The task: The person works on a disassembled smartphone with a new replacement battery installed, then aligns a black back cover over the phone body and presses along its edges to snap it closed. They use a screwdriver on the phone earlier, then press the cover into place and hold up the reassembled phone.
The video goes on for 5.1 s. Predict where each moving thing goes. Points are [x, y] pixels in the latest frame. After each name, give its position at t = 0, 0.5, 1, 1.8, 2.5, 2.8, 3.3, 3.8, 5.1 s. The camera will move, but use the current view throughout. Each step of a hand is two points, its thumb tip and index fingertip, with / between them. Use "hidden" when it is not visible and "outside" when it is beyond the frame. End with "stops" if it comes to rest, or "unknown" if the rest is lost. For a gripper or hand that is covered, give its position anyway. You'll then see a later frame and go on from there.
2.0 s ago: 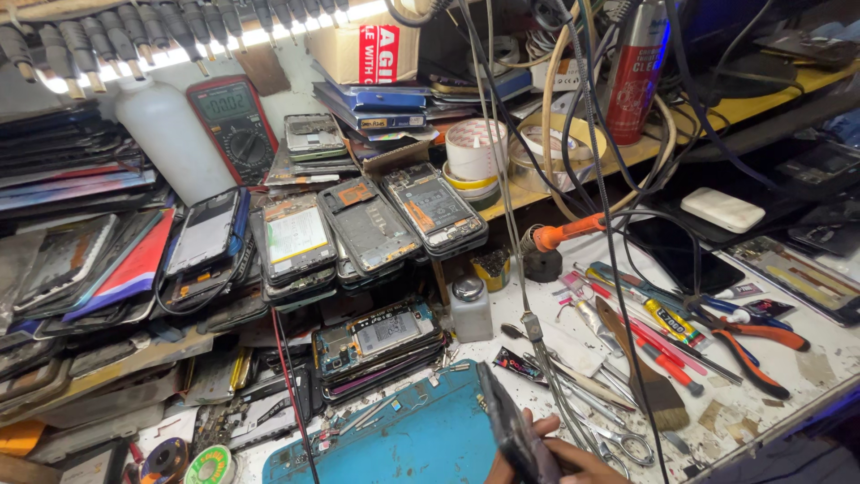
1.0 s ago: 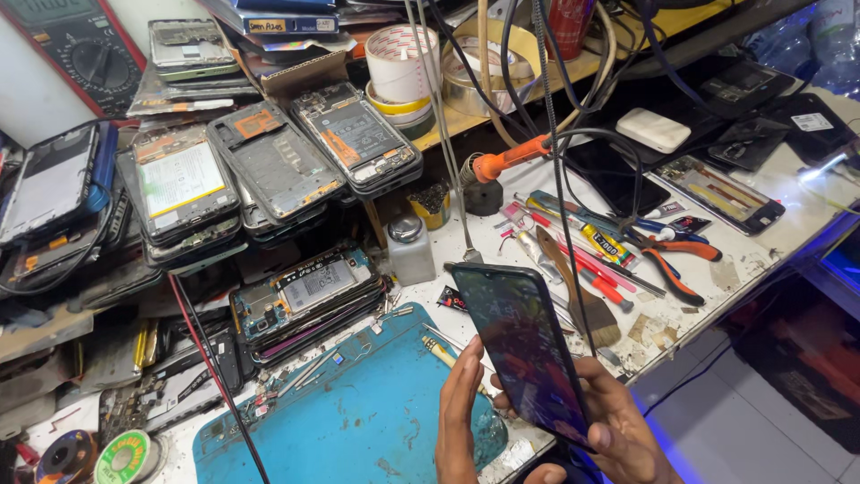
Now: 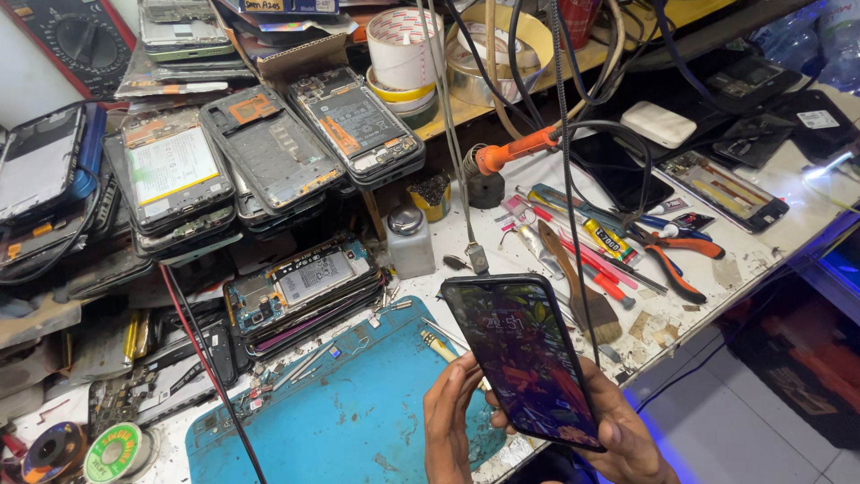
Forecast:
smartphone with exposed battery: [524, 360] [518, 363] [461, 383] [453, 388] [474, 377] [502, 358] [416, 402] [393, 434] [376, 433]
left hand: [465, 407]/[462, 363] [446, 362]/[475, 343] [432, 378]/[455, 338] outside/[463, 338] outside/[455, 398] outside/[441, 408] outside outside outside
right hand: [609, 422]/[543, 354] [588, 439]/[552, 380] [531, 396]/[508, 367] [544, 414]/[554, 381] [494, 417]/[494, 344] [505, 381]/[500, 300] [459, 460]/[443, 361] outside/[414, 402] [502, 369]/[503, 346]

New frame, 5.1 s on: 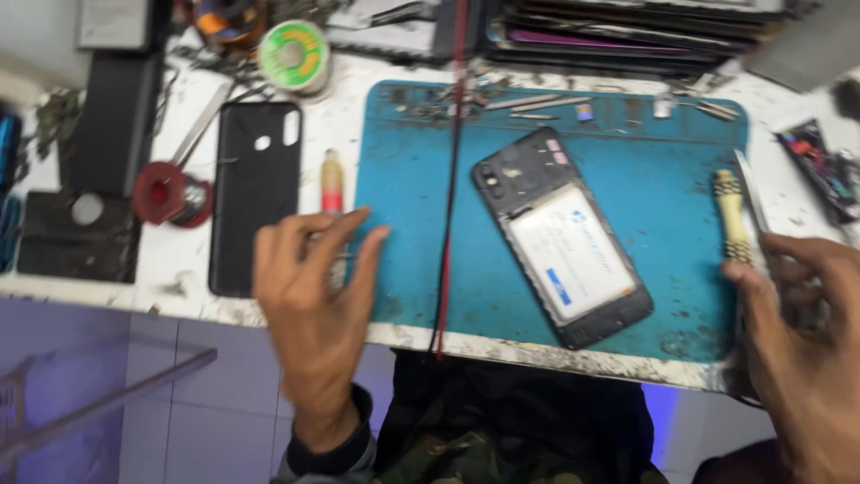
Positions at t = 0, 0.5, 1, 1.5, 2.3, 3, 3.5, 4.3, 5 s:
cream-handled screwdriver: [735, 229] [837, 297] outside outside [794, 465] outside [787, 377] [823, 345] [764, 313]
left hand: [380, 232]/[362, 210] [427, 206]/[419, 199] [598, 400]/[576, 356] [595, 411]/[582, 379] [601, 378]/[596, 348] [618, 359]/[615, 304] [556, 364]/[568, 351] [613, 420]/[617, 327] [611, 413]/[618, 322]
right hand: [741, 274]/[775, 254] [814, 311]/[834, 274] [842, 432]/[776, 388] outside/[700, 470] outside/[710, 422] [842, 433]/[841, 390] outside/[789, 394] outside/[804, 372] [710, 398]/[756, 329]

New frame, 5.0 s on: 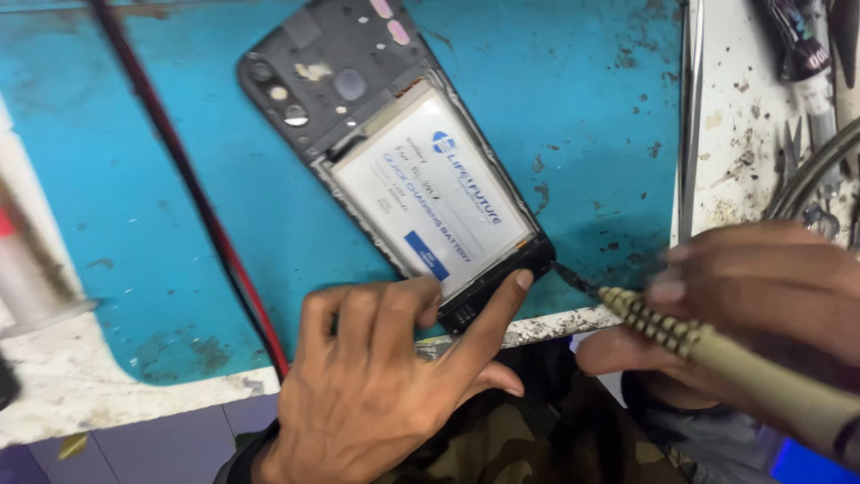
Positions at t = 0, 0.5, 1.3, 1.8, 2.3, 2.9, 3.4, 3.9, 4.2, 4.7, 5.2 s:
cream-handled screwdriver: [726, 360] [677, 240] [727, 318] [690, 282] [725, 332] [688, 388] [701, 382] [719, 329] [717, 331] [693, 363] [663, 317]
left hand: [519, 385]/[512, 282] [213, 259]/[167, 225] [206, 233]/[185, 216] [446, 371]/[431, 359] [471, 362]/[420, 349] [468, 347]/[422, 332] [474, 343]/[414, 311] [489, 340]/[424, 281] [484, 341]/[423, 281] [480, 334]/[421, 280] [209, 222]/[136, 186]
right hand: [622, 354]/[673, 275] [692, 298]/[686, 239] [695, 363]/[670, 288] [687, 366]/[659, 276] [740, 365]/[648, 328] [631, 391]/[575, 336] [679, 379]/[619, 335] [778, 365]/[702, 332] [784, 364]/[711, 332] [699, 428]/[644, 377] [765, 360]/[696, 335]

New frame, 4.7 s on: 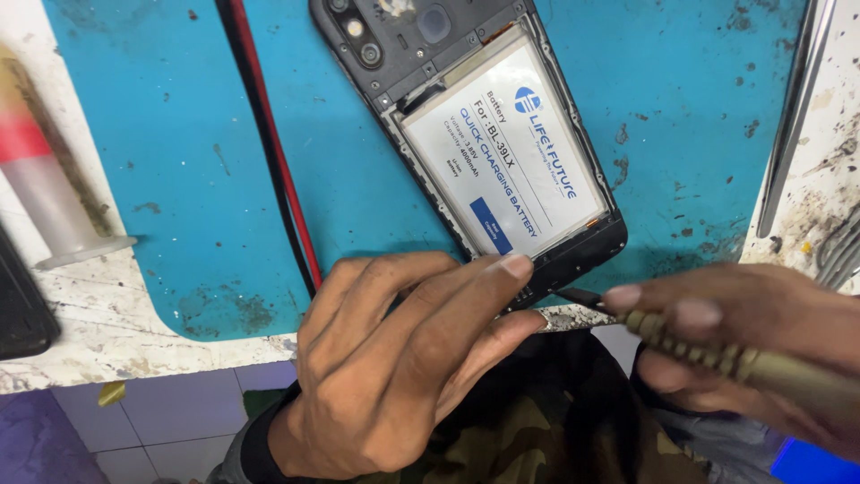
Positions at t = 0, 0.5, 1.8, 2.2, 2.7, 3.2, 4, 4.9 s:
cream-handled screwdriver: [752, 366] [719, 322] [764, 398] [739, 369] [730, 377] [717, 389] [733, 354] [629, 430]
left hand: [539, 318]/[496, 257] [275, 179]/[213, 132] [501, 367]/[457, 352] [511, 361]/[465, 348] [498, 390]/[435, 367] [488, 377]/[430, 355] [504, 328]/[449, 271] [508, 330]/[457, 272]
right hand: [751, 431]/[696, 375] [831, 369]/[755, 336] [669, 413]/[672, 332] [719, 404]/[700, 319] [711, 332]/[640, 341] [634, 343]/[586, 342] [680, 320]/[627, 296] [592, 404]/[554, 328]

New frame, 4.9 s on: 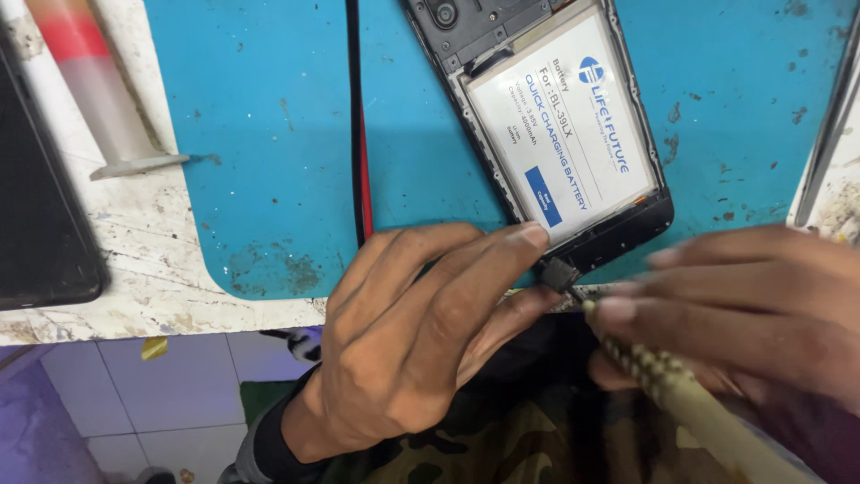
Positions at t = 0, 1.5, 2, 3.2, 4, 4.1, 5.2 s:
black phone back cover: outside outside outside [265, 69] [666, 306] [712, 343] [511, 236]
cream-handled screwdriver: [679, 397] [711, 278] [692, 263] [800, 95] stops
left hand: [558, 297]/[527, 226] [554, 285]/[528, 209] [529, 340]/[471, 274] [270, 299]/[211, 343] [599, 414]/[565, 197] [618, 409]/[606, 211] [505, 284]/[489, 170]
right hand: [628, 380]/[593, 304] [654, 333]/[653, 259] [610, 286]/[616, 211] [710, 173]/[776, 128] outside outside [760, 258]/[805, 210]

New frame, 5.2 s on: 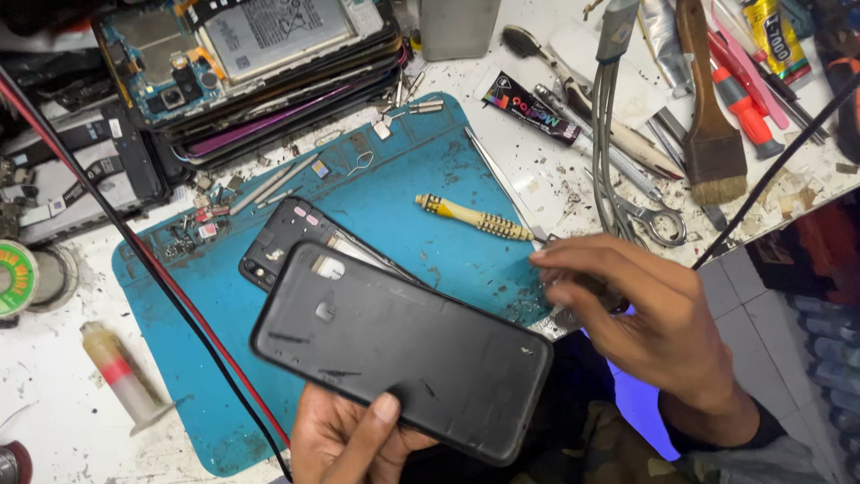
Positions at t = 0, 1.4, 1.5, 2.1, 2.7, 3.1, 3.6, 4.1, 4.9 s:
black phone back cover: [400, 354] [413, 360] [417, 365] [402, 342] [417, 356] [443, 351] [531, 389] [470, 359] [457, 339]
white and red toothbrush: [591, 108] [593, 110] [590, 108] [674, 346] [677, 269] [643, 260] [530, 229] [689, 146] [629, 164]
left hand: [390, 392]/[369, 317] [464, 390]/[424, 300] [469, 394]/[429, 299] [465, 369]/[437, 281] [480, 387]/[461, 301] [498, 380]/[486, 294] [579, 433]/[565, 348] [532, 390]/[512, 298] [522, 373]/[492, 289]
right hand: [549, 296]/[542, 259] [615, 152]/[622, 124] [619, 139]/[624, 109] [701, 343]/[661, 298] [741, 280]/[673, 235] [714, 265]/[648, 217] [617, 206]/[572, 185] [675, 198]/[685, 172] [571, 389]/[548, 343]

